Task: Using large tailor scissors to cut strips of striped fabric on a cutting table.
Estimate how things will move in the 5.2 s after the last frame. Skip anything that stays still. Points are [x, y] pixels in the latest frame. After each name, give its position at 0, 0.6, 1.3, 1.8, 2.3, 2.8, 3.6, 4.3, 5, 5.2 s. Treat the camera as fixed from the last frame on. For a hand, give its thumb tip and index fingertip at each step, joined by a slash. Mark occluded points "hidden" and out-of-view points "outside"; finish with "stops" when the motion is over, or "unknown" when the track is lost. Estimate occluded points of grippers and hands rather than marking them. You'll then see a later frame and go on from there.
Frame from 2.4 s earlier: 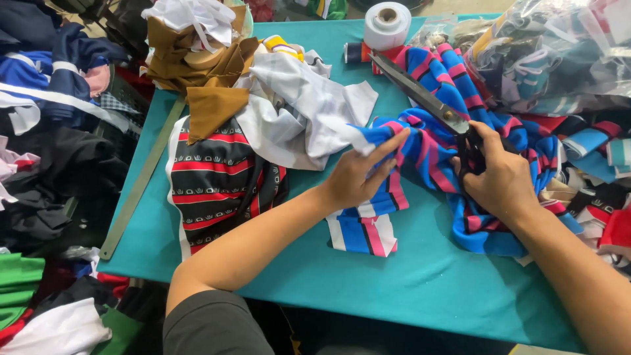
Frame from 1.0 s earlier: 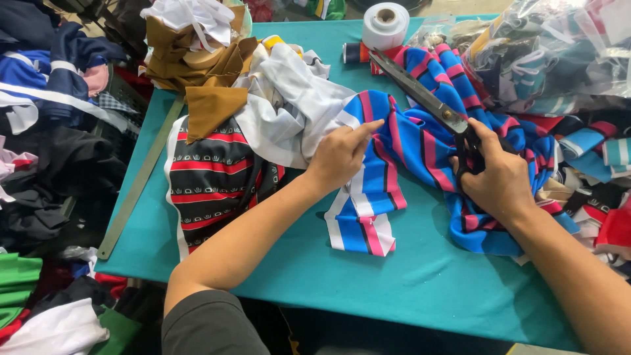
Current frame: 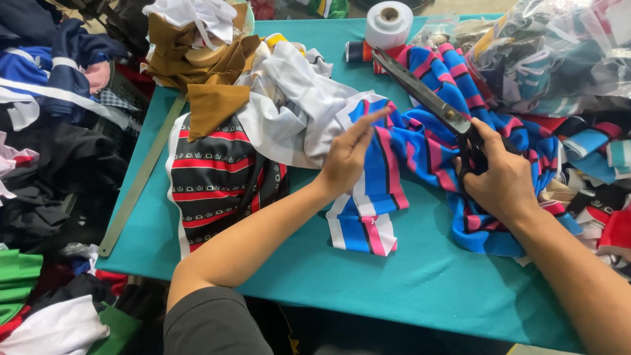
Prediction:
large black tailor scissors: [451, 115] [453, 115] [452, 114] [452, 116] [474, 109] [441, 167] [454, 177] [426, 180] [413, 182] [413, 183]
blue and pink striped fabric: [439, 153] [441, 154] [446, 156] [446, 153] [438, 148] [450, 144] [444, 143] [443, 148] stops
left hand: [371, 132]/[387, 108] [380, 141]/[395, 140] [403, 152]/[423, 154] [395, 157]/[417, 160] [386, 137]/[403, 132] [377, 126]/[382, 102] [364, 120]/[363, 85] [371, 131]/[366, 85] [382, 139]/[363, 81] [383, 139]/[359, 80]
right hand: [462, 162]/[476, 118] [462, 161]/[478, 118] [464, 158]/[476, 119] [466, 160]/[484, 112] [460, 164]/[490, 128] [479, 221]/[432, 176] [530, 205]/[467, 180] [495, 216]/[441, 185] [438, 232]/[406, 195] [433, 234]/[407, 196]

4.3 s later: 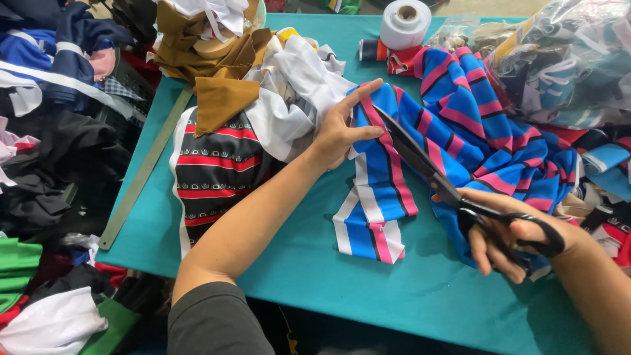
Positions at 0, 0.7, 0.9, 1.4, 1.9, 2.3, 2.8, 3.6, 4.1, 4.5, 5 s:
large black tailor scissors: [441, 185] [425, 187] [425, 188] [424, 189] [424, 191] stops
left hand: [384, 132]/[381, 84] [396, 140]/[378, 79] [396, 141]/[374, 79] [396, 138]/[374, 81] [397, 141]/[379, 82] [399, 146]/[377, 82] [391, 129]/[389, 84] [396, 141]/[380, 81] [394, 133]/[391, 89] [397, 142]/[380, 83] [399, 143]/[376, 83]
right hand: [512, 227]/[455, 192] [450, 240]/[417, 199] [445, 242]/[418, 200] [438, 246]/[417, 199] [426, 248]/[415, 203] [431, 247]/[417, 207] [431, 246]/[418, 211] [437, 246]/[419, 209] stops

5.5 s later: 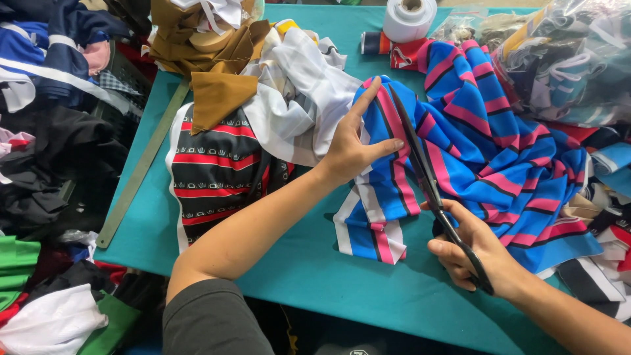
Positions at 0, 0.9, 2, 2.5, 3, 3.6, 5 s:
large black tailor scissors: [429, 191] [431, 190] [444, 192] [484, 206] [589, 119] [457, 111] [454, 117]
left hand: [402, 144]/[378, 80] [406, 152]/[385, 84] [370, 110]/[381, 85] [362, 100]/[375, 88] [386, 128]/[404, 107] [383, 124]/[397, 109] [409, 164]/[406, 117]
right hand: [428, 244]/[418, 210] [427, 244]/[419, 209] [440, 242]/[439, 201] [505, 275]/[507, 208] [536, 203]/[586, 123] [468, 168]/[479, 112] [448, 170]/[475, 123]

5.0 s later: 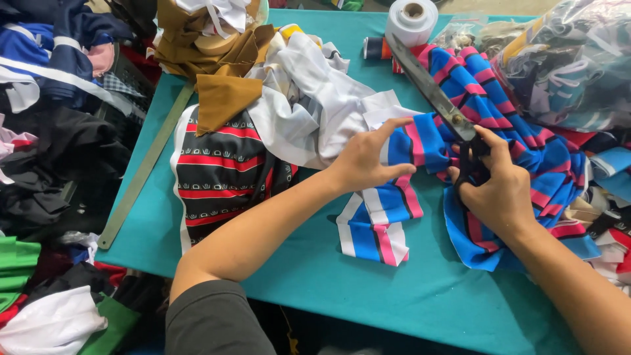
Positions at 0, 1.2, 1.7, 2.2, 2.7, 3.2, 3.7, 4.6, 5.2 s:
large black tailor scissors: [458, 120] [458, 122] [459, 120] [461, 122] [460, 122] [458, 121] [458, 122] [479, 110] [485, 105]
blue and pink striped fabric: [454, 158] [461, 156] [460, 152] [459, 155] [458, 155] [457, 154] [457, 154] [467, 161] [470, 164]
left hand: [414, 166]/[411, 120] [412, 164]/[419, 159] [417, 152]/[405, 109] [403, 133]/[410, 120] [394, 131]/[392, 122] [406, 140]/[395, 93] [412, 152]/[417, 107] [427, 172]/[455, 157] [445, 141]/[463, 136]
right hand: [452, 173]/[479, 127] [455, 172]/[478, 125] [456, 172]/[479, 125] [453, 173]/[480, 126] [451, 174]/[479, 126] [452, 173]/[479, 126] [455, 173]/[477, 125] [455, 161]/[494, 118] [464, 163]/[498, 116]

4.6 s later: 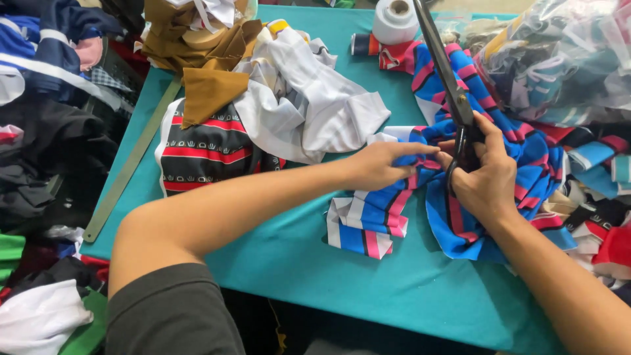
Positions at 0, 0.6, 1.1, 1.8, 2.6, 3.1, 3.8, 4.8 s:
large black tailor scissors: [459, 102] [465, 97] [445, 103] [455, 105] [459, 180] [473, 227] [425, 200] [412, 196]
blue and pink striped fabric: [449, 153] [452, 156] [442, 153] [435, 158] [440, 156] [446, 151] [445, 153] [438, 149]
left hand: [411, 165]/[438, 149] [428, 134]/[445, 129] [393, 159]/[426, 152] [388, 153]/[413, 153] [377, 128]/[398, 119] [390, 141]/[391, 95] [389, 140]/[385, 88] [378, 138]/[383, 87]
right hand: [437, 153]/[474, 109] [446, 155]/[477, 108] [431, 159]/[464, 112] [428, 165]/[453, 119] [508, 239]/[460, 182] [541, 278]/[484, 228] [463, 248]/[424, 211] [455, 241]/[418, 197]

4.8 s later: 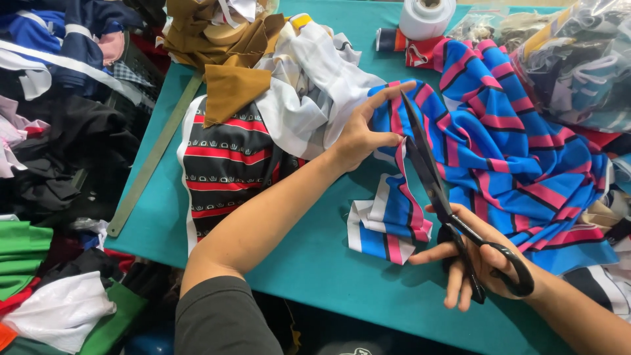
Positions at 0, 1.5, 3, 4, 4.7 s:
large black tailor scissors: [439, 202] [451, 191] [441, 194] stops
left hand: [404, 139]/[411, 86] [412, 139]/[408, 82] [421, 150]/[406, 82] [413, 135]/[407, 83] [419, 146]/[406, 82]
right hand: [485, 251]/[445, 202] [497, 244]/[439, 195] [468, 255]/[429, 208] [446, 252]/[428, 205] [454, 254]/[431, 207]

